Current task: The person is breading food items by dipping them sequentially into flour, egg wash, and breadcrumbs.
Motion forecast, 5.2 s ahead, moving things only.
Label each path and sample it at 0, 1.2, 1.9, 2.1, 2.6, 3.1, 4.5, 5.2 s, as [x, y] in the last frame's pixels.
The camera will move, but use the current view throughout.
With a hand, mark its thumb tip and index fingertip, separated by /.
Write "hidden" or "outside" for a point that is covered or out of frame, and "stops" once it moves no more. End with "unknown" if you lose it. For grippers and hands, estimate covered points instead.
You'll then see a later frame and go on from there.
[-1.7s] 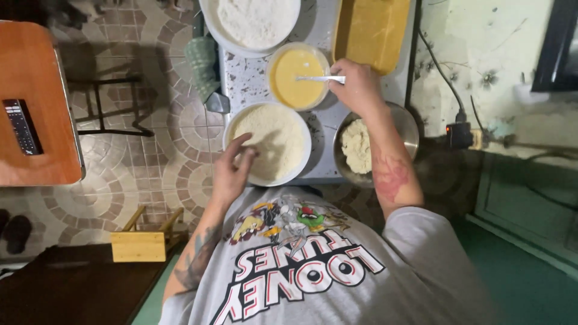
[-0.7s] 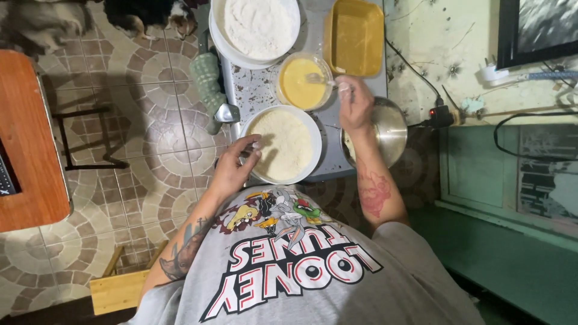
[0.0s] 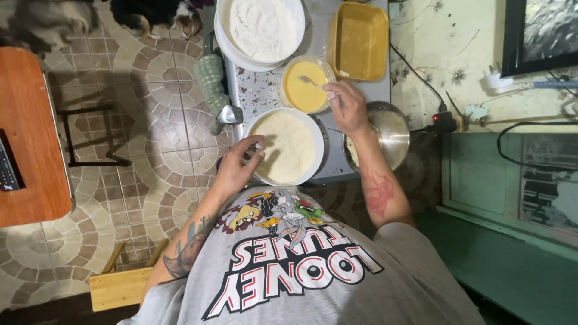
metal fork: [320, 87] [321, 87] [311, 130] [336, 99] [327, 88] stops
pale food stick: hidden [288, 90] [280, 145] [278, 148] [278, 148] [278, 148] hidden [288, 135]
left hand: [263, 155]/[262, 140] [263, 154]/[261, 138] [253, 145]/[254, 131] [252, 147]/[253, 132] [253, 146]/[253, 131] [250, 144]/[251, 130] [250, 144]/[251, 129] [284, 123]/[283, 121]
right hand: [330, 93]/[323, 86] [350, 79]/[340, 78] [334, 124]/[327, 121] [371, 93]/[358, 96] [287, 177]/[296, 135] [292, 157]/[290, 140] [286, 150]/[293, 131] [285, 142]/[287, 119]

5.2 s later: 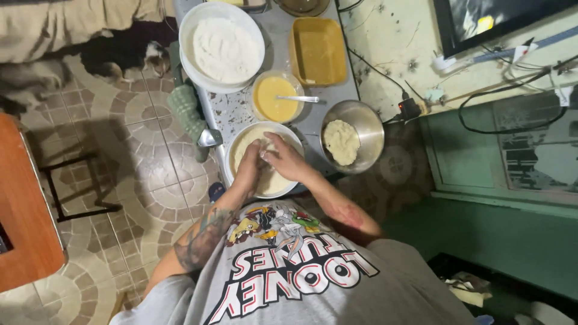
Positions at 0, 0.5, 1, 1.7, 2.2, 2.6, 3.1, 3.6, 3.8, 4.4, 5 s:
metal fork: [296, 98] [296, 98] [296, 98] [296, 98] [296, 98] [296, 98] [296, 98] [296, 98] [296, 98] [296, 98] [289, 83]
pale food stick: [268, 147] [262, 152] [265, 154] [270, 157] [276, 148] [327, 60] [322, 76] stops
left hand: [260, 135]/[260, 134] [243, 139]/[252, 138] [239, 132]/[274, 121] [247, 132]/[270, 128] [253, 143]/[257, 138] [252, 150]/[253, 142] [242, 142]/[241, 138] [240, 141]/[238, 136] [239, 143]/[236, 138] [250, 157]/[242, 143] [260, 173]/[264, 154]
right hand: [266, 154]/[264, 133] [270, 151]/[262, 146] [257, 210]/[244, 160] [271, 173]/[262, 147] [277, 156]/[272, 145] [328, 63]/[320, 56] [329, 61]/[315, 63] [326, 68]/[312, 71] [328, 66]/[314, 69] [317, 80]/[320, 71] [300, 79]/[295, 73]

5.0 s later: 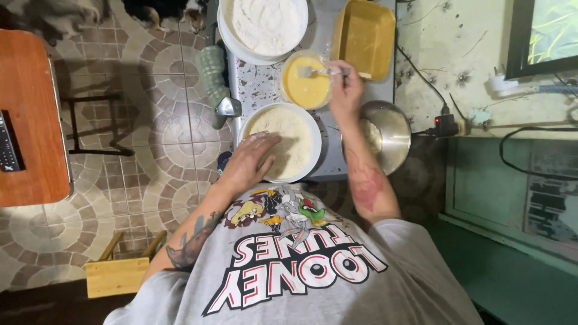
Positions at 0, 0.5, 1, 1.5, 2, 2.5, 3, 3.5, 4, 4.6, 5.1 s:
metal fork: [325, 71] [334, 79] [339, 76] [341, 76] [342, 80] [345, 81] [346, 87] [337, 114] [336, 91] [330, 87] [330, 87]
pale food stick: hidden hidden hidden hidden [308, 79] [310, 77] [313, 80] [300, 107] [272, 148] [272, 148] hidden
left hand: [273, 158]/[281, 140] [262, 155]/[271, 140] [260, 154]/[269, 140] [261, 154]/[268, 138] [258, 151]/[267, 136] [247, 144]/[255, 126] [249, 139]/[252, 122] [245, 136]/[247, 120] [243, 136]/[245, 120] [246, 147]/[248, 125] [243, 146]/[246, 124]
right hand: [337, 70]/[334, 62] [344, 85]/[341, 77] [357, 73]/[348, 72] [360, 76]/[351, 72] [365, 77]/[355, 75] [372, 79]/[362, 77] [379, 89]/[370, 85] [369, 115]/[357, 111] [365, 92]/[359, 91] [277, 175]/[276, 127] [274, 155]/[274, 131]

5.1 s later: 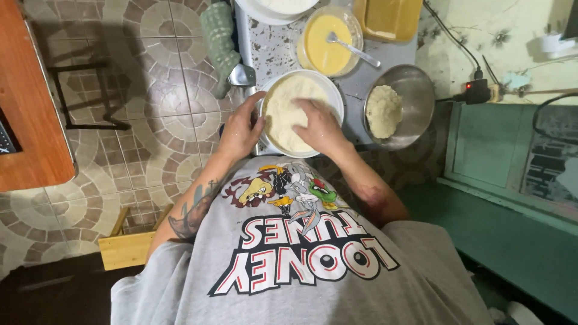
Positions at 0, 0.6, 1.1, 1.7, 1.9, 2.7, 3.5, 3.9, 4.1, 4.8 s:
pale food stick: hidden hidden hidden hidden hidden hidden [302, 103] [302, 112] [317, 116] [310, 121]
left hand: [261, 119]/[264, 93] [266, 120]/[267, 93] [265, 119]/[267, 92] [263, 119]/[262, 92] [267, 121]/[267, 95] [264, 123]/[265, 96] [292, 115]/[289, 92] [294, 86]/[304, 88] [303, 98]/[295, 91] [296, 87]/[334, 85]
right hand: [293, 127]/[293, 100] [297, 113]/[293, 89] [299, 142]/[306, 127] [282, 128]/[289, 94] [298, 111]/[304, 84] [291, 128]/[290, 92] [304, 108]/[302, 87] [320, 102]/[318, 85] [318, 97]/[304, 90] [305, 139]/[303, 99]

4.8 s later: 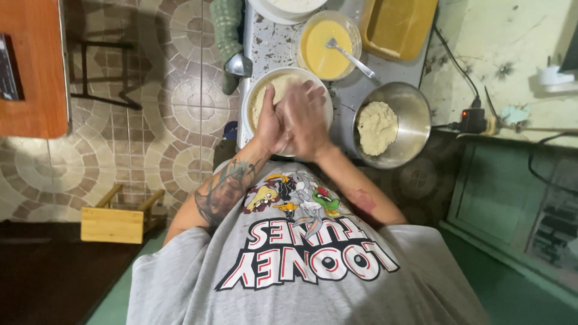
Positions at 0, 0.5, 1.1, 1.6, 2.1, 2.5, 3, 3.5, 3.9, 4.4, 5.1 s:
metal fork: [350, 58] [350, 58] [350, 58] [350, 58] [350, 58] [350, 58] [350, 58] [349, 54] [360, 35] [369, 55] [362, 56]
pale food stick: [290, 115] [284, 117] [286, 106] [406, 10] [374, 32] [375, 30] [376, 34] stops
left hand: [274, 74]/[317, 82] [262, 88]/[290, 86] [266, 92]/[271, 83] [291, 107]/[287, 93] [280, 90]/[275, 79] [285, 89]/[277, 79] [283, 92]/[275, 80] [285, 105]/[279, 84] [283, 118]/[282, 98] [279, 116]/[278, 97] [279, 117]/[277, 98]
right hand: [278, 130]/[283, 90] [280, 136]/[276, 103] [281, 124]/[285, 98] [401, 22]/[406, 4] [383, 23]/[373, 21] [375, 30]/[371, 24] [382, 23]/[372, 26] [357, 74]/[362, 53] [384, 36]/[383, 24] [398, 48]/[388, 45] [394, 51]/[383, 48]

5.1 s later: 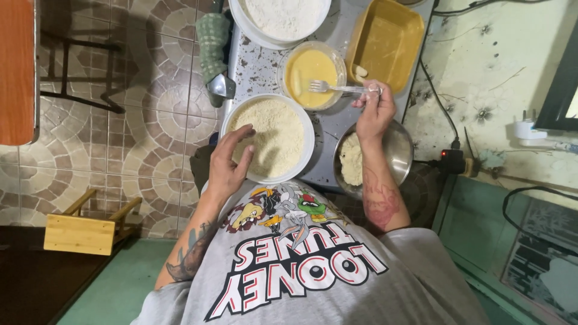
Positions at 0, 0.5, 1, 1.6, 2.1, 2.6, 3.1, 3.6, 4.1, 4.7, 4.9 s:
metal fork: [343, 88] [339, 81] [336, 83] [332, 77] [338, 78] [321, 105] [330, 84] stops
pale food stick: [297, 84] [296, 80] [294, 84] [291, 80] [298, 81] [257, 144] [257, 144] [257, 144] hidden hidden hidden
left hand: [253, 146]/[252, 126] [249, 145]/[248, 124] [248, 146]/[247, 125] [247, 144]/[245, 124] [243, 143]/[239, 123] [228, 139]/[224, 118] [225, 147]/[224, 128] stops
right hand: [374, 88]/[364, 83] [365, 77]/[356, 74] [371, 77]/[362, 75] [364, 70]/[355, 68] [373, 71]/[364, 70] [360, 98]/[354, 97] [297, 145]/[309, 129] [286, 153]/[278, 133] [248, 170]/[247, 132] [272, 166]/[280, 144] [270, 135]/[276, 122]

